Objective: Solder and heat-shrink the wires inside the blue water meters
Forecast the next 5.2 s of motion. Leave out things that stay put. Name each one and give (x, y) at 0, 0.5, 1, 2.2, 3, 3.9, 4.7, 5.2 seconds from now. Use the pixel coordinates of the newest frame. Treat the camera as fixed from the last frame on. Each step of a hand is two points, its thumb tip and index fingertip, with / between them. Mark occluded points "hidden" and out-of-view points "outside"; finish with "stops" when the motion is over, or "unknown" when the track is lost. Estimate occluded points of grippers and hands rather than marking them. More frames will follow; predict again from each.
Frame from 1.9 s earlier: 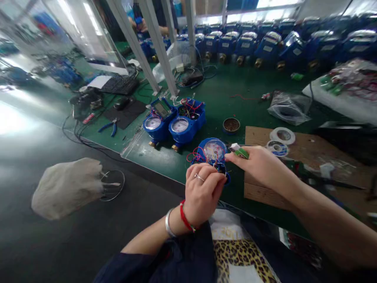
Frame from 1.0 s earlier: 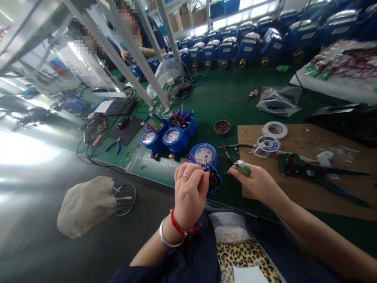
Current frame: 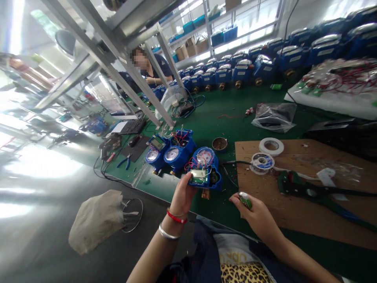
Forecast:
green lighter: (245, 201) (241, 203) (241, 202) (239, 203) (231, 169) (228, 163) (214, 145) (214, 150)
blue water meter: (204, 168) (215, 131) (216, 126) stops
blue water meter: (179, 150) (179, 150) (179, 150) (190, 160) (194, 169) (193, 169) (191, 172) (184, 163)
left hand: (190, 173)/(196, 173) (204, 128)/(208, 129) (209, 145)/(205, 142) (188, 179)/(187, 168) (183, 187)/(186, 178) (185, 189)/(187, 178) (191, 161)/(200, 161) (188, 149)/(192, 147)
right hand: (233, 199)/(232, 204) (231, 199)/(230, 206) (230, 200)/(231, 208) (228, 202)/(228, 203) (221, 170)/(221, 170) (217, 164)/(218, 157) (207, 149)/(205, 144) (206, 152)/(205, 154)

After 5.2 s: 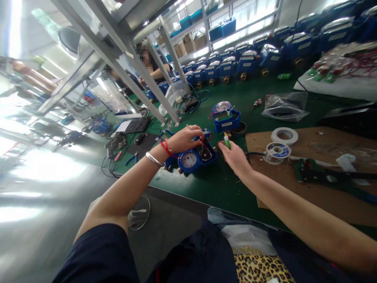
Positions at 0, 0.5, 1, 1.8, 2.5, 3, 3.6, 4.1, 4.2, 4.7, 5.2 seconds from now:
green lighter: (227, 141) (216, 149) (221, 146) (216, 169) (200, 149) (200, 146) (204, 178) (200, 178) stops
blue water meter: (197, 156) (193, 153) (206, 168) (203, 179) (201, 166) (199, 163) (197, 160) stops
left hand: (202, 141)/(205, 139) (197, 139)/(199, 138) (197, 151)/(200, 152) (186, 178)/(187, 176) (193, 185)/(190, 181) (194, 184)/(192, 180) (190, 179)/(191, 177) stops
right hand: (220, 143)/(218, 146) (206, 147)/(208, 150) (216, 150)/(223, 153) (204, 173)/(215, 168) (196, 161)/(196, 147) (196, 158)/(194, 144) (202, 177)/(200, 177) (196, 168)/(200, 184) (195, 168)/(200, 183) (196, 171)/(198, 181) (197, 172)/(198, 182)

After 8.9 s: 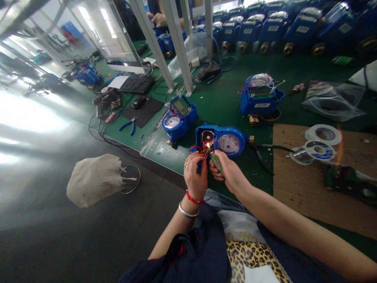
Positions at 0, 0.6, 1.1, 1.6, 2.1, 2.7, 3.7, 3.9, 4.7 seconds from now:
green lighter: (216, 162) (216, 165) (215, 165) (221, 167) (237, 188) (250, 191) stops
blue water meter: (219, 141) (219, 142) (219, 141) (220, 141) (222, 141) (226, 141) (225, 141) (226, 141) (229, 140)
left hand: (204, 161)/(204, 159) (204, 162)/(204, 160) (204, 162)/(204, 159) (205, 162)/(204, 158) (215, 158)/(210, 155) (211, 156)/(210, 155) (216, 146)/(210, 149) (213, 144)/(212, 152) (211, 138)/(213, 140)
right hand: (214, 152)/(213, 166) (214, 153)/(216, 172) (212, 158)/(215, 171) (221, 154)/(219, 174) (236, 178)/(235, 195) (252, 182)/(247, 200) (254, 182)/(247, 200) (253, 182)/(247, 201) (253, 182)/(243, 199)

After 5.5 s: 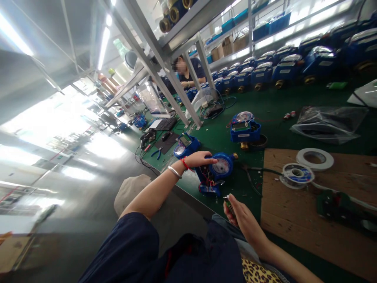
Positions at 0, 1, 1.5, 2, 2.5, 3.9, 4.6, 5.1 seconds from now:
green lighter: (229, 205) (233, 204) (233, 206) (232, 207) (232, 207) (254, 117) (270, 132) (280, 117)
blue water meter: (215, 170) (216, 139) (218, 137) (224, 138) (223, 138) (214, 137) stops
small round tin of flux: (261, 141) (261, 141) (261, 141) (261, 141) (261, 141) (261, 141) (262, 139) (263, 130)
left hand: (217, 163)/(214, 159) (208, 132)/(213, 137) (206, 134)/(214, 138) (211, 136)/(215, 140) (213, 135)/(215, 138) (204, 138)/(209, 137) stops
right hand: (229, 195)/(226, 212) (234, 193)/(228, 211) (234, 195)/(228, 213) (232, 195)/(226, 212) (231, 195)/(227, 213) (254, 125)/(254, 125) (269, 142)/(269, 126) (271, 125)/(283, 115)

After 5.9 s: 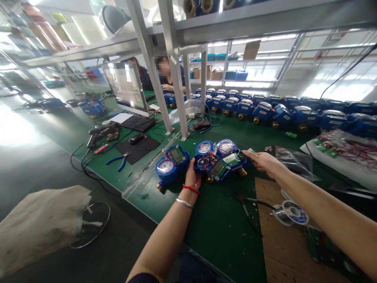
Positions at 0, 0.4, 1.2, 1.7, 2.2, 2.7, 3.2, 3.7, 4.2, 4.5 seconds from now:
green lighter: (252, 152) (246, 143) (244, 175) (229, 194) (242, 219) (250, 235) (264, 234) (275, 242) (282, 218) (267, 200)
blue water meter: (231, 154) (229, 146) (227, 148) stops
blue water meter: (205, 157) (206, 154) (206, 164) (208, 172) (215, 175) (210, 173) (226, 179) (235, 198) (248, 205) (244, 203)
left hand: (195, 159)/(199, 157) (196, 156)/(201, 154) (208, 174)/(207, 171) (212, 193)/(204, 182) (218, 163)/(214, 160) (217, 163)/(211, 163) (233, 166)/(221, 171) (239, 188)/(219, 180) (250, 175)/(244, 177) (247, 174)/(242, 175)
right hand: (243, 151)/(250, 161) (239, 142)/(243, 151) (244, 168)/(237, 168) (230, 191)/(224, 197) (238, 221)/(232, 226) (249, 241)/(240, 244) (263, 238)/(253, 242) (280, 223)/(260, 238) (282, 194)/(269, 215) (261, 180)/(263, 202)

